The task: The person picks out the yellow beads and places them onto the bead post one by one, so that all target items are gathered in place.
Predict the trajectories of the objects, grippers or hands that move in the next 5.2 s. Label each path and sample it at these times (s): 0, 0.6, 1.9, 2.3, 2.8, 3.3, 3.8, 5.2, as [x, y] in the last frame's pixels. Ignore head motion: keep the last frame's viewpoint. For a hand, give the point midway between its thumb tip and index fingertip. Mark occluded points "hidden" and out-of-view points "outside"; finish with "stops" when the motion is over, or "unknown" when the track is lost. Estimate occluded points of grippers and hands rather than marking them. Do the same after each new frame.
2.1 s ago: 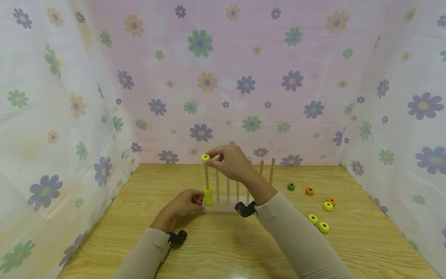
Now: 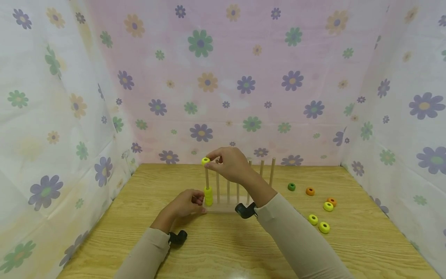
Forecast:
yellow bead: [206, 161] [206, 161] [207, 185] stops
right hand: [208, 163] [209, 164] [210, 162] [213, 160] [219, 166] [231, 175] [245, 181] [292, 183]

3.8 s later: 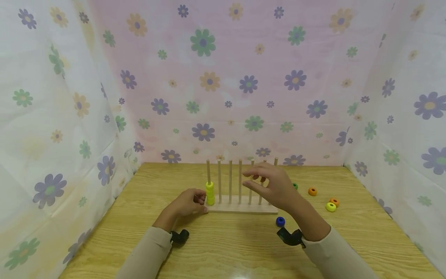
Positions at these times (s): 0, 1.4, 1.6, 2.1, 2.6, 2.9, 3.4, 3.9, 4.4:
right hand: [247, 181] [295, 183] [302, 182] [321, 187] [333, 197] [336, 200] [335, 203] stops

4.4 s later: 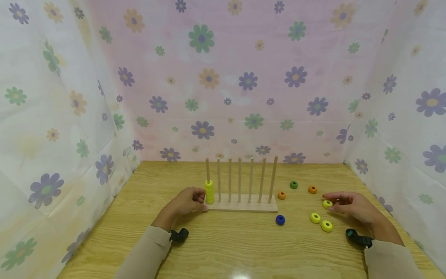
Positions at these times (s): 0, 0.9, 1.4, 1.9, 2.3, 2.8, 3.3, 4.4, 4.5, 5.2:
yellow bead: [328, 204] [326, 204] [326, 204] [326, 205] [326, 205] [328, 200] [331, 194] [333, 188] [333, 187] [329, 177]
orange bead: hidden hidden [328, 195] [328, 194] [327, 195] hidden hidden hidden hidden [337, 193]
right hand: [333, 202] [332, 204] [332, 204] [331, 204] [331, 204] [333, 199] [337, 194] [338, 189] [338, 188] [333, 176]

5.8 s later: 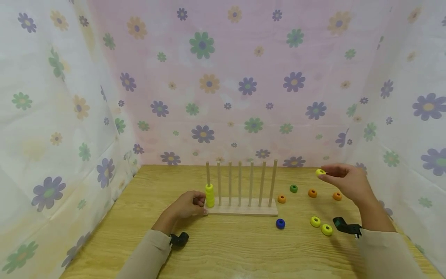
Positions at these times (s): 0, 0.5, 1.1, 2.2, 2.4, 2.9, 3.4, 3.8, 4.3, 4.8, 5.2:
yellow bead: [321, 172] [313, 168] [304, 165] [290, 160] [287, 158] [277, 157] [268, 157] [261, 157] [255, 158] [246, 160] [236, 158]
right hand: [325, 173] [318, 169] [309, 166] [294, 161] [291, 159] [281, 158] [272, 159] [265, 159] [259, 161] [250, 162] [239, 161]

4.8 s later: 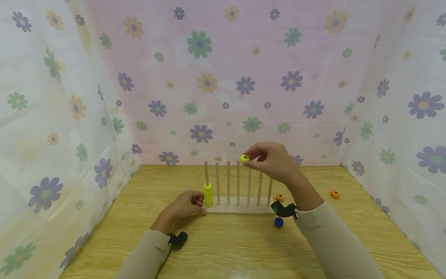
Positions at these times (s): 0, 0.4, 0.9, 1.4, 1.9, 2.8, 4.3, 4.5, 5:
yellow bead: [245, 159] [235, 158] [222, 159] [215, 158] [209, 158] [205, 158] stops
right hand: [248, 161] [238, 160] [226, 161] [218, 160] [213, 159] [208, 159] stops

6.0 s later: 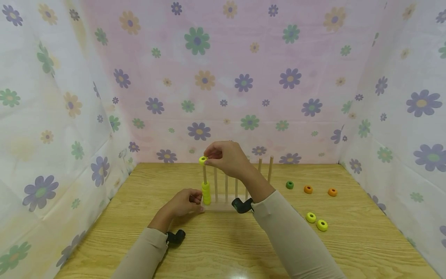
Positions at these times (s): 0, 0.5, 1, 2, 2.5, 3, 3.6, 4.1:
yellow bead: [203, 160] [203, 161] [203, 161] [205, 181] stops
right hand: [208, 161] [208, 161] [209, 161] [208, 161] [208, 161] [209, 162] [217, 166] [227, 170]

